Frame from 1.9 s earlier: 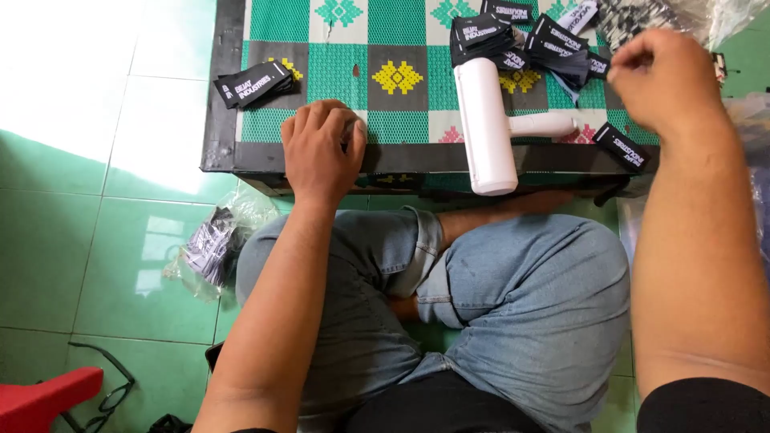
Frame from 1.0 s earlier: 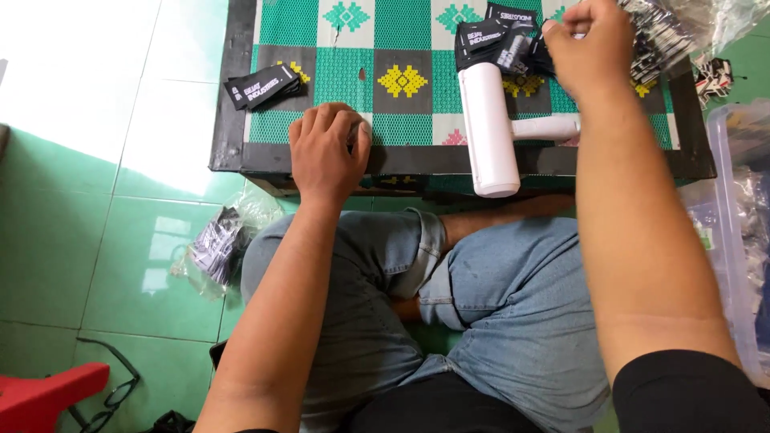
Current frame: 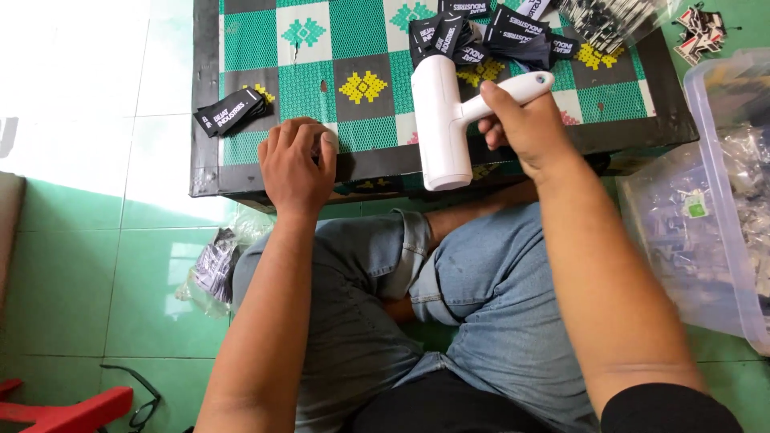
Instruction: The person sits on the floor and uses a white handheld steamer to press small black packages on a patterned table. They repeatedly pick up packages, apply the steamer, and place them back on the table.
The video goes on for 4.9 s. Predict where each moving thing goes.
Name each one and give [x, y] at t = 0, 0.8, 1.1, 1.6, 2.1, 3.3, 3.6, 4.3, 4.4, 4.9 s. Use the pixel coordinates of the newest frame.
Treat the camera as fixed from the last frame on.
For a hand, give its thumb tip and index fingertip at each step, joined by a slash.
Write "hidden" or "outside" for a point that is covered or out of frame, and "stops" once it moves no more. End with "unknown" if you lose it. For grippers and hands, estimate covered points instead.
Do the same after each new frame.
white handheld roller (steamer): [448, 120] [508, 78] [505, 78] [493, 84] [482, 98] [441, 136] [423, 146] [424, 150] [429, 150] [425, 141]
black label with white lettering: [448, 34] [450, 34] [448, 26] [378, 128] [390, 124] [382, 128] [374, 132] stops
left hand: [328, 135]/[326, 135] [437, 35]/[418, 17] [439, 47]/[427, 42] [361, 115]/[358, 96] [380, 155]/[378, 126] [385, 156]/[376, 135] [383, 156]/[371, 138] stops
right hand: [484, 88]/[484, 100] [583, 65]/[553, 97] [580, 67]/[548, 94] [570, 65]/[541, 93] [556, 66]/[538, 91] [485, 89]/[480, 108] [451, 99]/[451, 117] [454, 104]/[451, 125] [459, 105]/[456, 125] [464, 97]/[457, 116]

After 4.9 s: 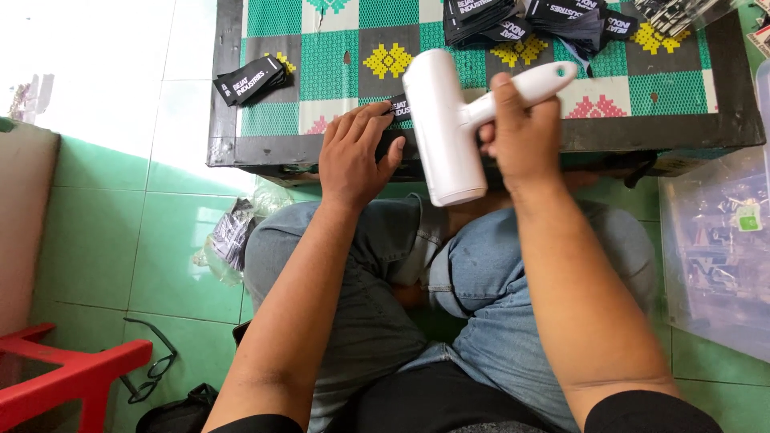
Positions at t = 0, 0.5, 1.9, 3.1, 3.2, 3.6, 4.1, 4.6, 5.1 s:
white handheld roller (steamer): [451, 124] [467, 127] [462, 120] [441, 129] [447, 128] [486, 103] stops
black label with white lettering: [396, 109] [400, 108] [398, 109] [391, 112] [394, 111] [381, 90] [334, 73] [395, 100] [402, 100]
left hand: [402, 137]/[390, 118] [401, 140]/[388, 119] [397, 136]/[388, 120] [397, 136]/[387, 123] [396, 135]/[387, 122] [404, 143]/[395, 113] [388, 116]/[352, 83] [400, 139]/[382, 99] [411, 145]/[391, 105]
right hand: [499, 77]/[489, 97] [507, 77]/[501, 107] [499, 69]/[497, 99] [475, 82]/[471, 109] [482, 79]/[476, 104] [550, 57]/[537, 80] [535, 60]/[520, 85] [537, 61]/[522, 86] [543, 62]/[527, 84]

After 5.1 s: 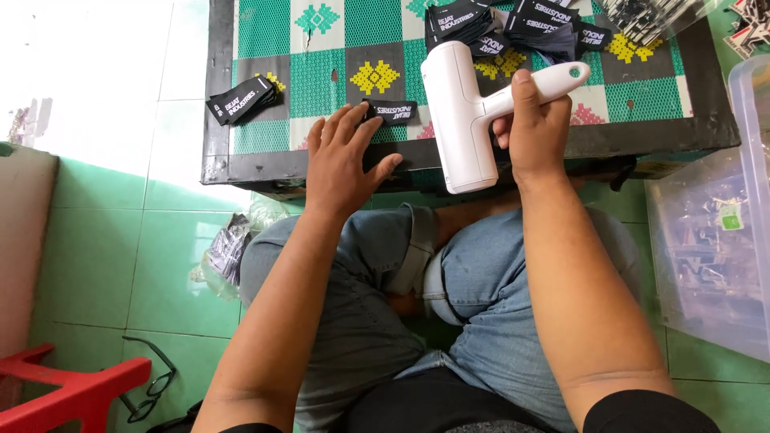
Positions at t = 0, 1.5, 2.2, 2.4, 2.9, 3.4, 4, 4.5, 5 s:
white handheld roller (steamer): [466, 115] [443, 127] [434, 138] [459, 132] [438, 141] [446, 135] [446, 144] [424, 147] [446, 138]
left hand: [399, 156]/[379, 119] [410, 164]/[379, 118] [380, 153]/[381, 122] stops
right hand: [521, 74]/[508, 94] [496, 82]/[487, 101] [468, 87]/[459, 122] [499, 82]/[484, 120] [473, 92]/[463, 131] [493, 85]/[477, 123] [478, 95]/[470, 140] [456, 100]/[447, 144] [491, 91]/[475, 134]

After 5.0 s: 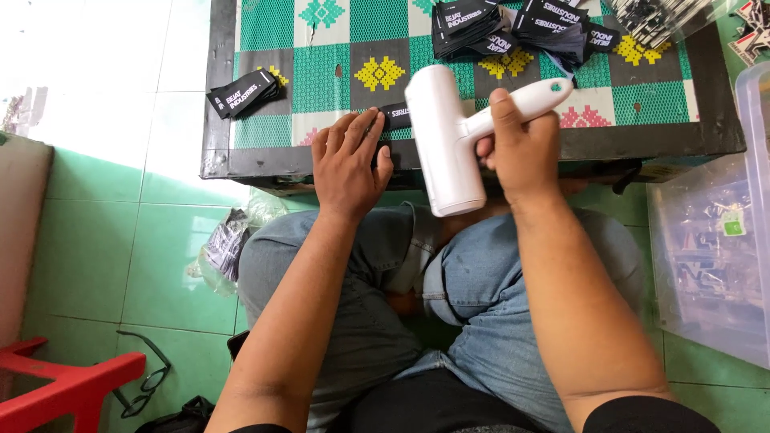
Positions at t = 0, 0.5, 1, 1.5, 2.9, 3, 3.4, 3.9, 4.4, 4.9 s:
white handheld roller (steamer): [451, 137] [449, 144] [436, 146] [470, 136] [456, 127] [449, 131] [454, 146] [468, 121] stops
black label with white lettering: [393, 115] [391, 115] [386, 116] [401, 115] [403, 123] [400, 130] [397, 132] [398, 130] [399, 136] [251, 66]
left hand: [384, 148]/[383, 117] [383, 148]/[383, 118] [383, 148]/[383, 118] [382, 148]/[382, 118] [395, 157]/[393, 142] [395, 159]/[392, 144] [393, 157]/[386, 150] [377, 132]/[380, 123] [396, 120]/[399, 117] [238, 64]/[228, 56]
right hand: [499, 91]/[481, 134] [483, 95]/[474, 136] [472, 100]/[462, 145] [511, 85]/[497, 131] [515, 84]/[502, 107] [504, 86]/[492, 117] [491, 95]/[482, 133] [528, 75]/[514, 106] [535, 75]/[522, 99] [529, 77]/[517, 100]

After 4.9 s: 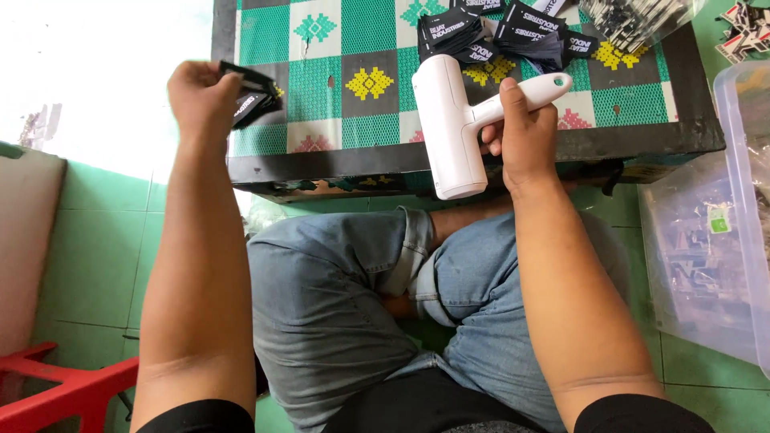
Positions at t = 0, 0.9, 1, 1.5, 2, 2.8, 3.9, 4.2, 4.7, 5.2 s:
white handheld roller (steamer): [455, 124] [480, 120] [476, 123] [472, 128] [469, 130] [476, 118] [475, 116] [472, 119] [470, 117] [471, 128]
black label with white lettering: [248, 78] [238, 108] stops
black label with white lettering: [448, 28] [448, 28] [448, 30] [420, 26] [419, 58] [425, 80] [407, 103] [402, 106] [393, 106] [393, 110]
left hand: [236, 77]/[227, 70] [423, 31]/[404, 26] [438, 30]/[410, 34] [395, 30]/[402, 35] [378, 64]/[385, 43] [386, 117]/[410, 83] [385, 128]/[393, 99] [382, 129]/[393, 103] [376, 137]/[385, 113] [382, 157]/[390, 134]
right hand: [506, 82]/[498, 105] [554, 85]/[527, 110] [545, 88]/[520, 116] [529, 89]/[511, 119] [521, 86]/[504, 118] [540, 81]/[510, 121] [536, 75]/[514, 106] [534, 70]/[511, 120] [528, 69]/[512, 103] [528, 77]/[510, 108]

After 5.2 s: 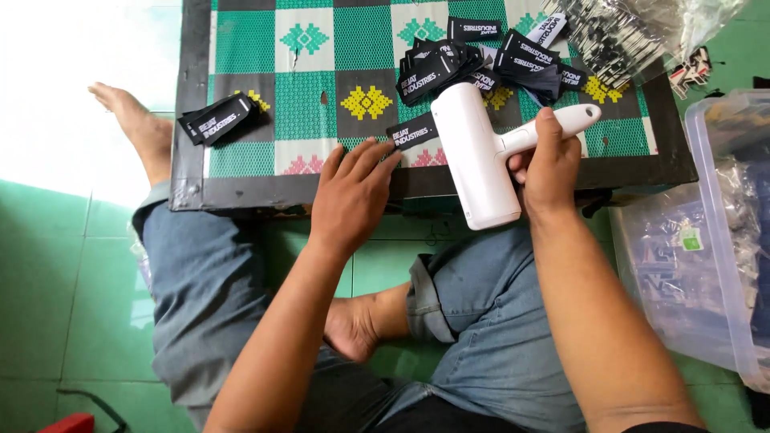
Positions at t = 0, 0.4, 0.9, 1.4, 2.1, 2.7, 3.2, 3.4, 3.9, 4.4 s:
white handheld roller (steamer): [481, 153] [483, 153] [459, 167] [443, 173] [452, 172] [451, 175] [453, 169] [450, 174] [450, 172] [482, 157]
black label with white lettering: [411, 132] [412, 138] [402, 145] [398, 146] [394, 147] [395, 148] [399, 150] [396, 149] [396, 150] [412, 143]
left hand: [387, 178]/[398, 154] [405, 182]/[401, 153] [393, 178]/[395, 154] [388, 178]/[393, 156] stops
right hand: [546, 110]/[521, 136] [547, 110]/[523, 134] [505, 120]/[489, 155] [483, 126]/[468, 166] [485, 128]/[475, 173] [488, 132]/[476, 179] [500, 127]/[481, 172] [488, 127]/[472, 174] [487, 127]/[474, 176] [534, 113]/[513, 150]

